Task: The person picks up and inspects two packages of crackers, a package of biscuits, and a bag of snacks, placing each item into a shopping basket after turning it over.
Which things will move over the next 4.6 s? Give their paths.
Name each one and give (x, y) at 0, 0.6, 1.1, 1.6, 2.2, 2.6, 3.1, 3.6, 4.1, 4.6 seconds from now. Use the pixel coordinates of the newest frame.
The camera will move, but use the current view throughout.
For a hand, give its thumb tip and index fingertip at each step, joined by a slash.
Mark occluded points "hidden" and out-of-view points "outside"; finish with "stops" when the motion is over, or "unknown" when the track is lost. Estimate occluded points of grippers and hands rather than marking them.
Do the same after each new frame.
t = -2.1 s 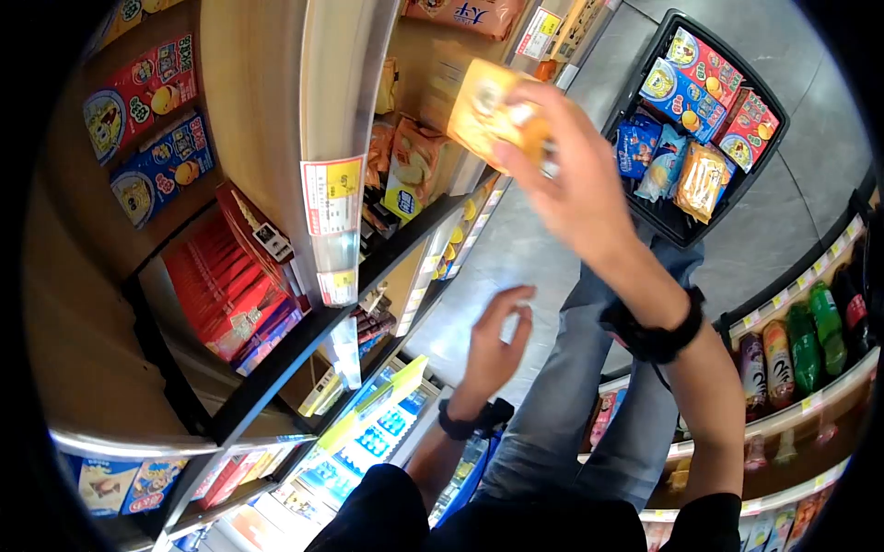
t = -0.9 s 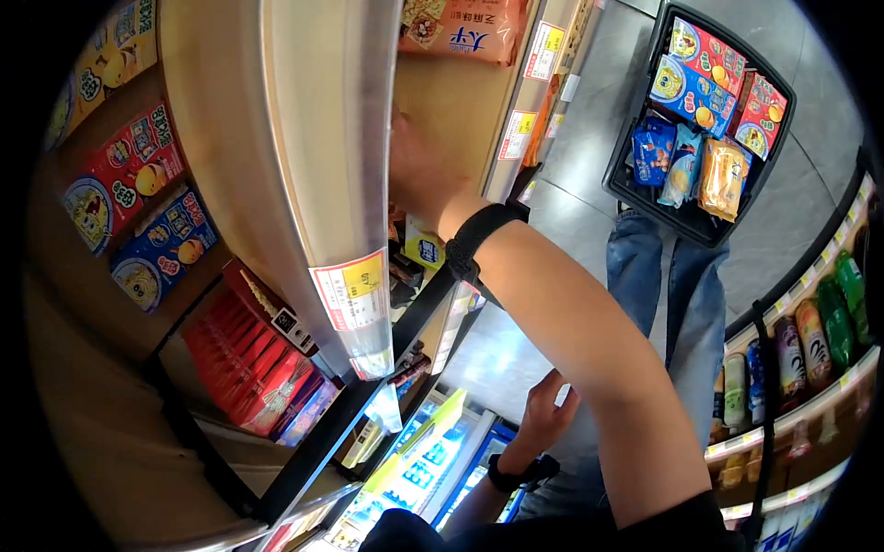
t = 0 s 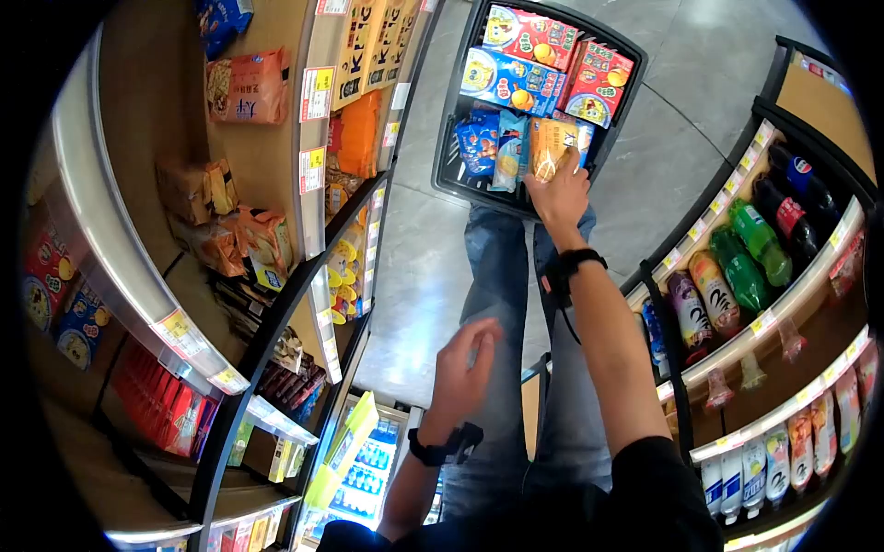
yellow cracker package: (552, 148) (575, 291) (572, 313) (550, 314) (552, 451) hidden hidden hidden hidden hidden
left hand: (491, 338)/(493, 321) (526, 286)/(507, 210) (524, 321)/(493, 234) (500, 327)/(467, 242) (456, 489)/(409, 446) unknown
right hand: (529, 179)/(572, 150) (639, 259)/(569, 278) (641, 255)/(601, 282) (624, 257)/(582, 283) (729, 284)/(583, 315) unknown

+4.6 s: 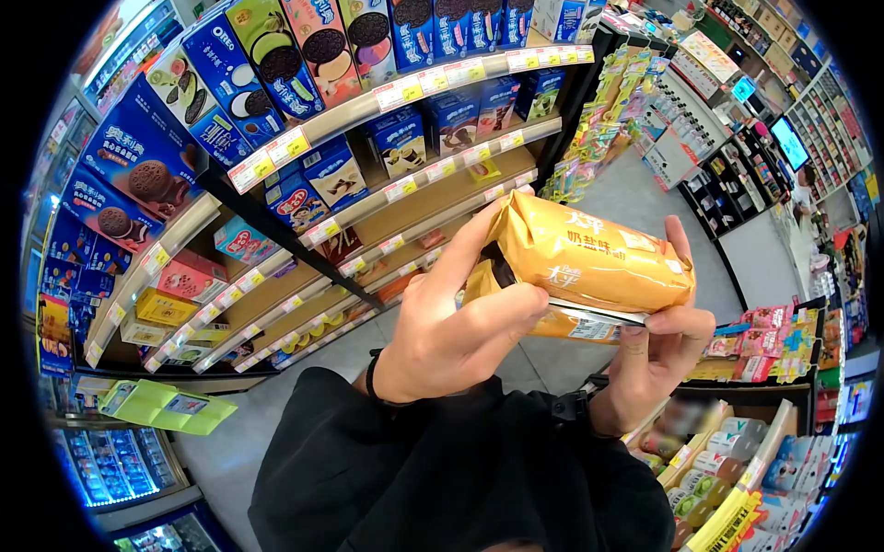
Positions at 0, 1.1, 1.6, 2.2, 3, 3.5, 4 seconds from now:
yellow cracker package: (583, 269) (584, 272) (560, 278) (523, 261) (545, 249) (535, 224) (533, 226)
left hand: (540, 311)/(545, 289) (555, 306)/(571, 247) (516, 295)/(512, 230) (485, 243)/(486, 225) (495, 255)/(515, 213) (452, 198)/(498, 211) (428, 210)/(490, 226)
right hand: (625, 309)/(656, 317) (553, 310)/(642, 245) (610, 272)/(624, 232) (594, 265)/(579, 258) (609, 237)/(551, 228) (558, 295)/(554, 251) (582, 283)/(594, 230)

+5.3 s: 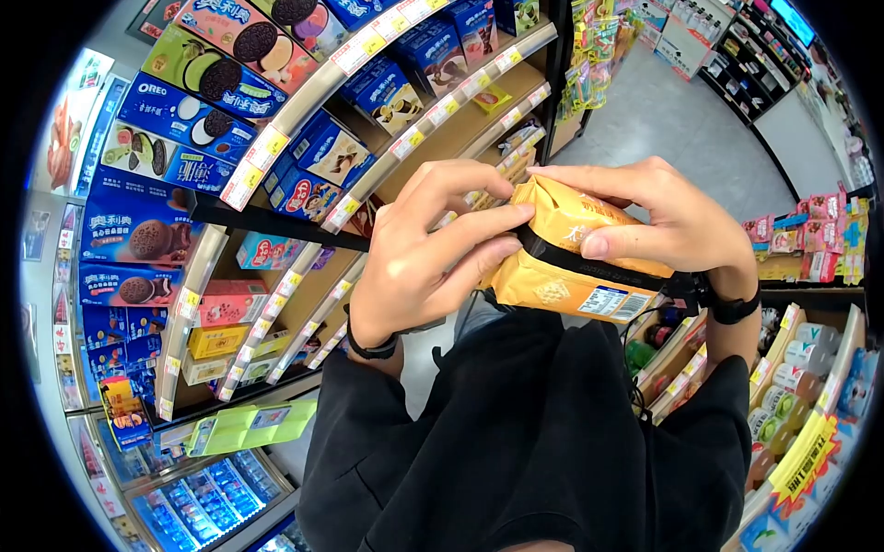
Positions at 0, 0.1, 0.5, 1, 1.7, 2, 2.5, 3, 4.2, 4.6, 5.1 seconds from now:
yellow cracker package: (580, 253) (580, 254) (589, 247) (602, 236) (573, 218) (560, 199) (541, 210) (535, 215) (533, 200) (570, 202) (576, 231)
left hand: (501, 237)/(524, 205) (502, 244)/(524, 213) (524, 262)/(532, 226) (526, 269)/(558, 239) (528, 298)/(542, 287) (532, 285)/(540, 272) (537, 292)/(551, 312) (548, 297)/(544, 314) (559, 310)/(542, 327) (516, 224)/(540, 208) (516, 221)/(539, 191)
right hand: (581, 249)/(544, 172) (582, 252)/(544, 176) (593, 246)/(550, 170) (596, 235)/(555, 157) (606, 262)/(542, 139) (597, 246)/(533, 118) (595, 267)/(512, 119) (589, 274)/(500, 121) (597, 278)/(513, 109) (573, 183)/(520, 119) (558, 181)/(513, 160)

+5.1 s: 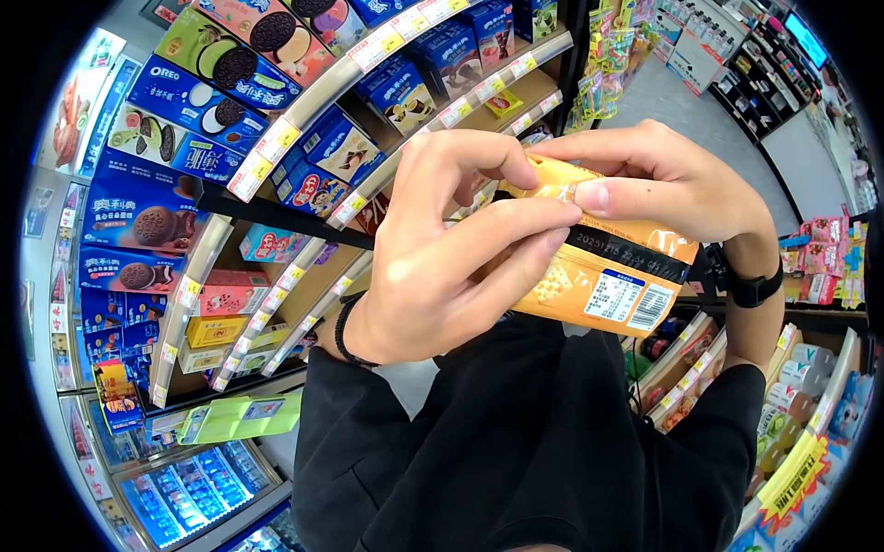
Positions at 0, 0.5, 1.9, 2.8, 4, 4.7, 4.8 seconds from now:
yellow cracker package: (597, 251) (551, 205) (431, 203) stops
orange cracker package: hidden hidden (453, 182) (453, 182) (512, 260) stops
left hand: (533, 234)/(559, 207) (506, 213)/(488, 164) (441, 265)/(447, 266) (465, 220)/(464, 212) (490, 215)/(504, 223) (499, 217)/(503, 222) unknown
right hand: (579, 198)/(533, 173) (554, 204)/(544, 158) (441, 208)/(447, 200) (503, 243)/(502, 237) (538, 223)/(535, 213) (532, 235)/(532, 226) (532, 236)/(532, 226)

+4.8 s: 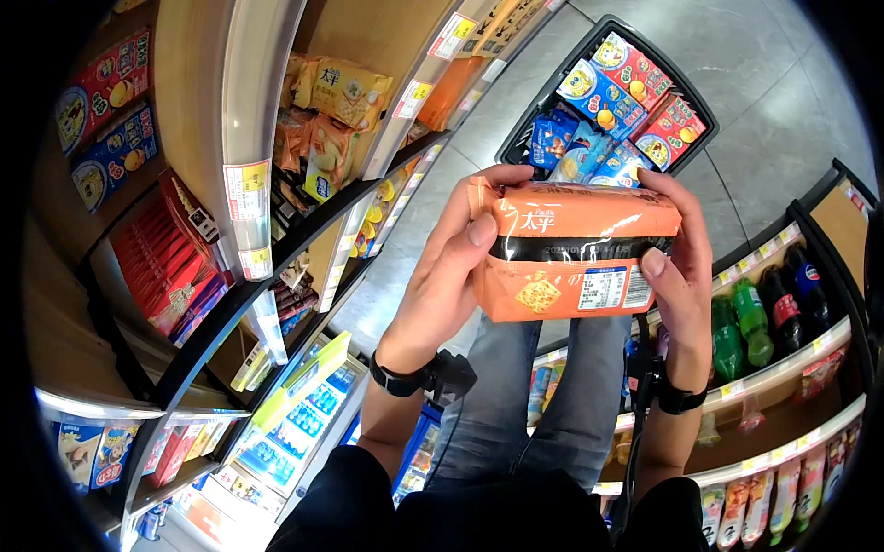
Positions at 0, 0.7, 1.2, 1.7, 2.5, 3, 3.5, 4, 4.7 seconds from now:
orange cracker package: (576, 250) (570, 219) (374, 28) (365, 27) (366, 17) stops
black shopping basket: (612, 116) (612, 116) (612, 116) (612, 116) (612, 116) (626, 119) (629, 114) (686, 84) (738, 63)
right hand: (642, 255)/(644, 173) (617, 235)/(650, 147) (385, 62)/(364, 56) (411, 76)/(380, 58) (683, 276)/(678, 262) (713, 146)/(725, 123) (696, 89)/(707, 76) (725, 79)/(727, 53) unknown

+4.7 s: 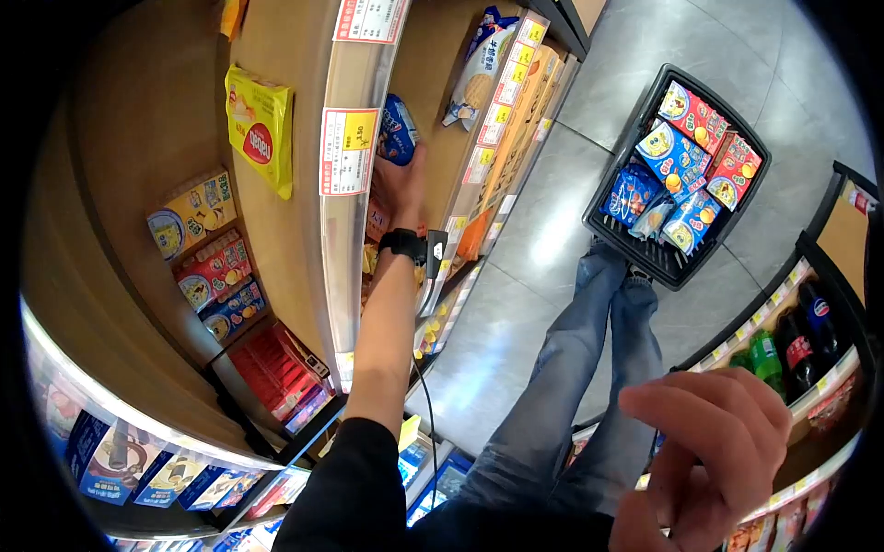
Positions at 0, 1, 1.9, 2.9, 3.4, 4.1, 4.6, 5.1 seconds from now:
blue cookie package: (395, 131) (619, 323) (631, 299) (399, 184) (403, 179) stops
blue cookie package: (628, 195) (628, 195) (628, 195) (628, 195) (628, 195) (634, 178) (701, 214) (712, 315)
left hand: (418, 146)/(369, 146) (553, 304)/(617, 303) (630, 358)/(615, 281) (391, 190)/(383, 191) (401, 183)/(375, 177) (528, 283)/(531, 267) (585, 287)/(585, 264) (646, 297)/(668, 256)
right hand: (631, 475)/(630, 392) (670, 309)/(663, 243) (696, 297)/(681, 262) (567, 325)/(556, 305) (622, 307)/(618, 295) (625, 200)/(631, 170) (653, 252)/(664, 229) (740, 288)/(705, 266)

